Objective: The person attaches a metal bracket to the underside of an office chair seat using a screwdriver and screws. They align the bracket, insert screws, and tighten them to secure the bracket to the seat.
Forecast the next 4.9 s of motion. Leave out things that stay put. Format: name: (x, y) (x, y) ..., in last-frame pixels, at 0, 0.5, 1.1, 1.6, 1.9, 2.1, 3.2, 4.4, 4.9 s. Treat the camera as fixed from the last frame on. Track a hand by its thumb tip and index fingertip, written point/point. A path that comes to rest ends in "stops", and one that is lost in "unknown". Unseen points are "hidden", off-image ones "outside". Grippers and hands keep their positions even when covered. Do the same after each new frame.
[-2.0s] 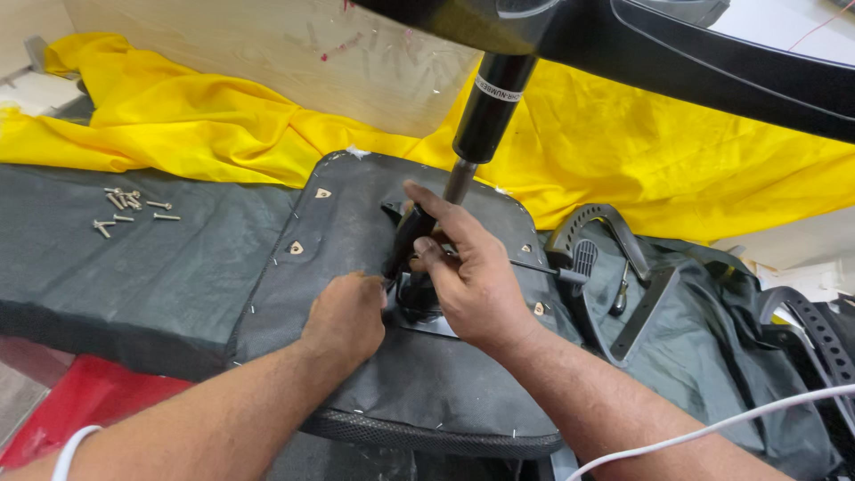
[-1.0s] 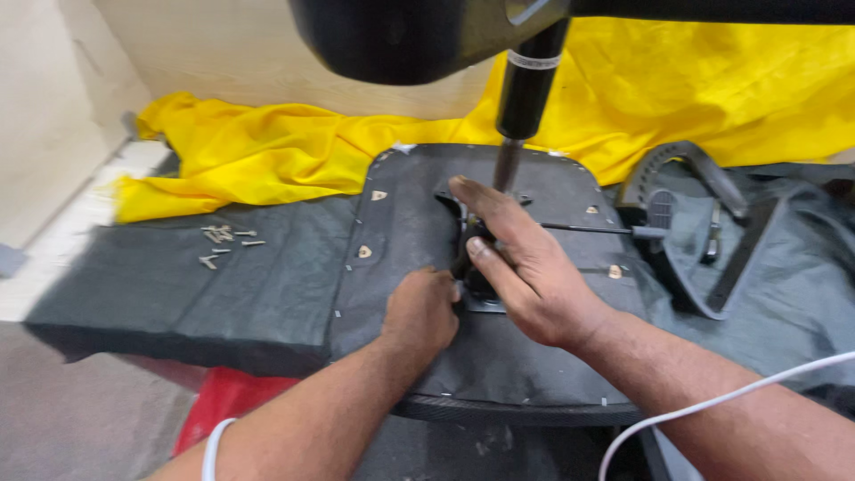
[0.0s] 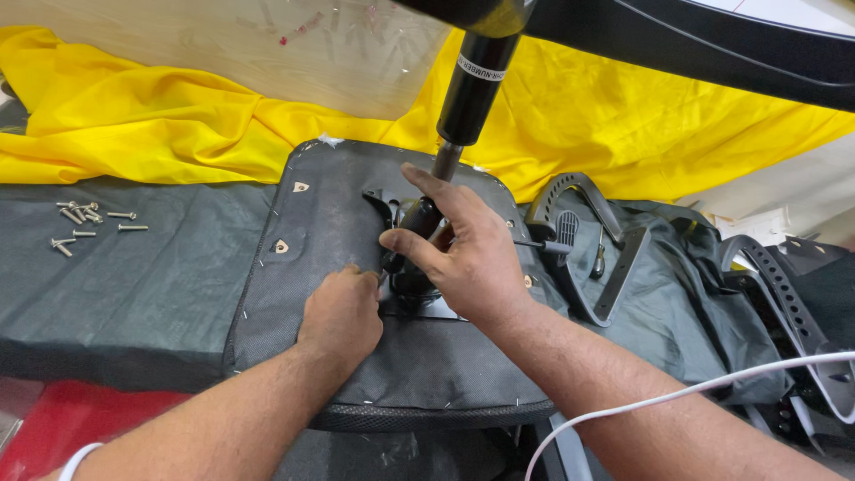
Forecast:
black-handled screwdriver: (409, 234) (407, 232) (407, 238) (401, 236) (394, 236) (394, 242) (395, 243) (406, 240) (383, 238)
right hand: (397, 250)/(416, 184) (394, 224)/(404, 166) (402, 229)/(403, 171) (396, 218)/(390, 164) (386, 215)/(391, 173) (397, 224)/(388, 193) (405, 238)/(393, 191) (412, 240)/(418, 196) (389, 241)/(380, 177)

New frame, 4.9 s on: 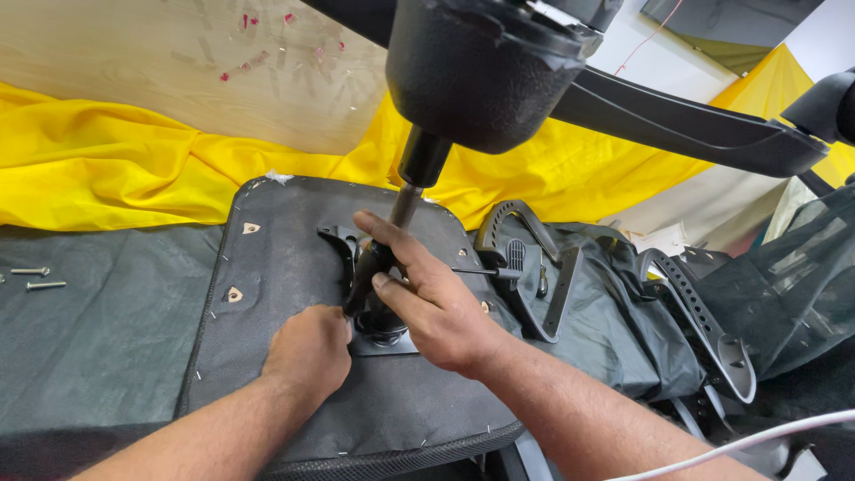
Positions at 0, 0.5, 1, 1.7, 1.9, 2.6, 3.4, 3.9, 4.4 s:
right hand: (372, 281)/(356, 217) (357, 265)/(349, 209) (368, 276)/(362, 220) (366, 274)/(371, 228) (375, 275)/(372, 221) (359, 270)/(371, 211) (380, 274)/(373, 234) (362, 279)/(366, 239) (362, 283)/(355, 240)

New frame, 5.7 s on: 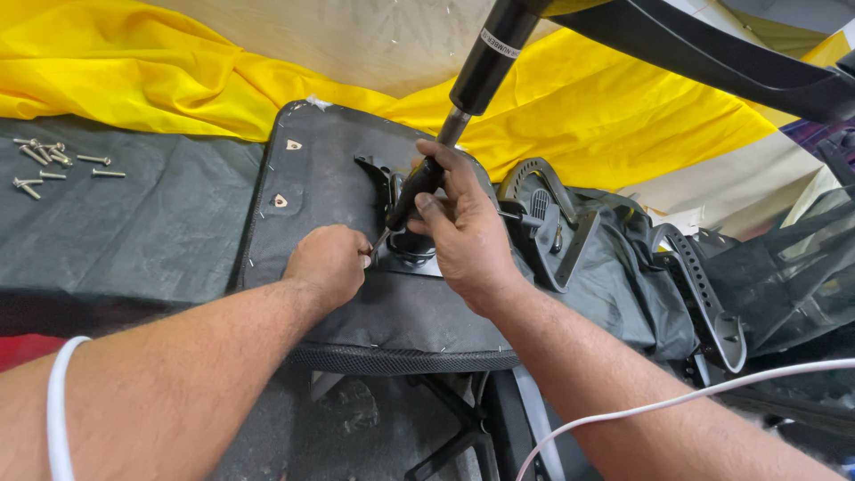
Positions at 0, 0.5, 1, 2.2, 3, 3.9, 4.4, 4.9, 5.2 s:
black-handled screwdriver: (410, 199) (397, 201) (414, 207) (424, 214) (263, 193) (170, 157) (246, 176) (410, 233) (532, 264)
silver screw: hidden hidden hidden hidden hidden hidden hidden (359, 255) (431, 290)
left hand: (367, 258)/(371, 253) (357, 261)/(357, 265) (367, 267)/(360, 265) (366, 263)/(360, 257) (173, 271)/(148, 260) (48, 183)/(50, 183) (188, 207)/(178, 194) (365, 258)/(361, 248) (438, 295)/(434, 284)
right hand: (419, 202)/(422, 149) (395, 199)/(406, 149) (420, 206)/(436, 161) (424, 223)/(437, 179) (267, 201)/(271, 144) (169, 162)/(198, 127) (246, 171)/(272, 135) (424, 221)/(447, 174) (554, 250)/(567, 223)

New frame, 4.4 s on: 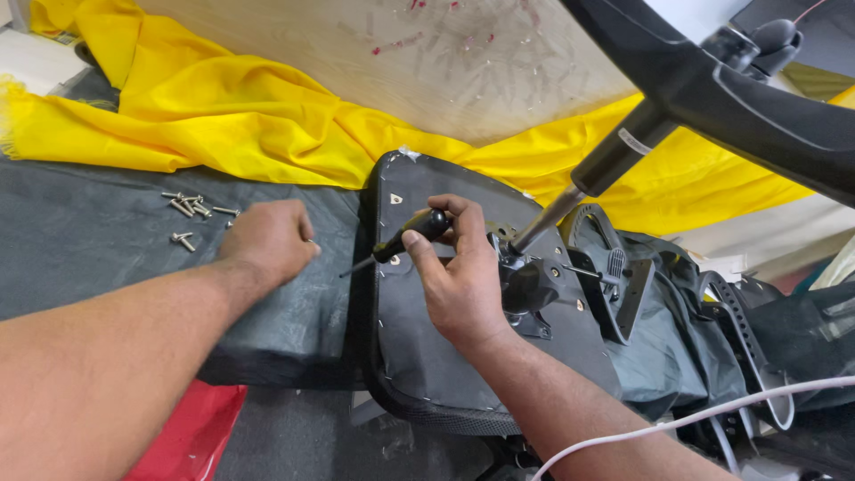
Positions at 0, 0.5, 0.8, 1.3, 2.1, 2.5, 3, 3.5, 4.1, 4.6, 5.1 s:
black-handled screwdriver: (406, 239) (551, 302) (646, 332) (676, 342) (674, 331) (681, 318) (667, 306) (644, 298) (644, 300) (631, 301) (631, 279)
silver screw: hidden (469, 304) (529, 341) hidden hidden (565, 338) (565, 338) (562, 343) hidden hidden hidden
left hand: (315, 248)/(305, 235) (475, 309)/(469, 297) (537, 347)/(531, 335) (559, 343)/(552, 337) (555, 333)/(540, 327) (570, 342)/(554, 335) (570, 345)/(558, 335) (571, 350)/(557, 336) (566, 346)/(552, 338) (561, 347)/(557, 341) (553, 349)/(549, 342)
right hand: (409, 236)/(432, 203) (567, 293)/(592, 250) (672, 321)/(683, 294) (711, 333)/(717, 308) (707, 320)/(717, 296) (710, 309)/(723, 281) (687, 299)/(695, 256) (647, 292)/(662, 250) (635, 293)/(671, 252) (613, 305)/(654, 252) (617, 287)/(658, 234)

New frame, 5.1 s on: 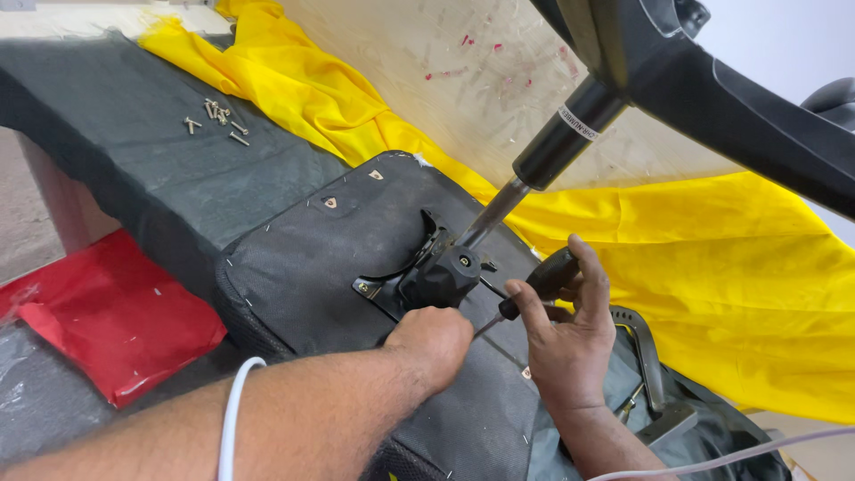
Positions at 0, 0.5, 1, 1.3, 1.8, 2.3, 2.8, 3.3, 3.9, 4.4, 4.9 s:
black-handled screwdriver: (533, 287) (532, 290) (527, 296) (527, 300) (526, 299) (532, 310) (523, 307) stops
left hand: (442, 353)/(447, 351) (450, 352)/(450, 348) (452, 348)/(453, 349) (453, 348)/(454, 349) (453, 353)/(453, 347) (450, 344)/(457, 346) (436, 353)/(442, 356) (436, 347)/(442, 353) (456, 361)/(453, 357) stops
right hand: (516, 290)/(575, 245) (512, 292)/(528, 272) (496, 311)/(501, 295) (503, 318)/(499, 297) (500, 320)/(502, 299) (506, 314)/(520, 281) (490, 318)/(501, 305) (490, 313)/(498, 295) (485, 320)/(505, 286) (500, 328)/(506, 294) (496, 326)/(503, 305)

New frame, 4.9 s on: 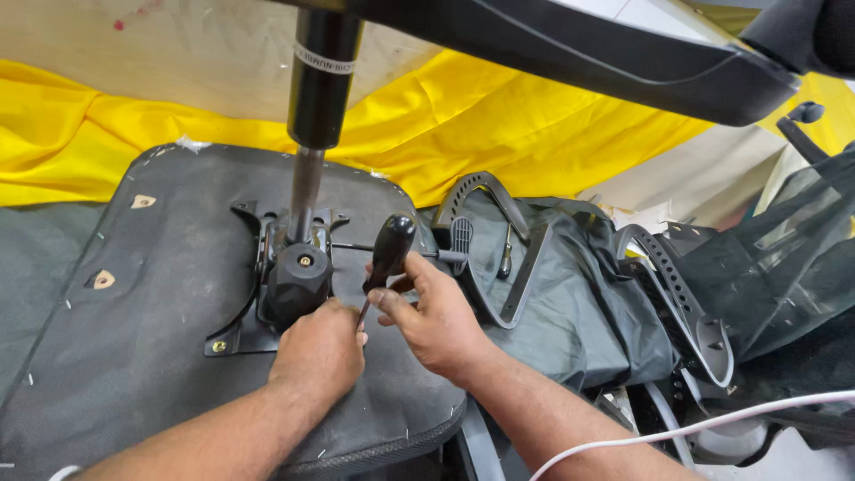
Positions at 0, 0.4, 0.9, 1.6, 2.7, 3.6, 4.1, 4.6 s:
black-handled screwdriver: (383, 262) (392, 271) (411, 290) (407, 273) (410, 262) (411, 270) stops
right hand: (374, 296)/(370, 271) (373, 300)/(379, 276) (391, 311)/(394, 284) (384, 297)/(393, 274) (406, 283)/(401, 241) (395, 286)/(404, 239) (399, 286)/(403, 253) (381, 285)/(393, 261)

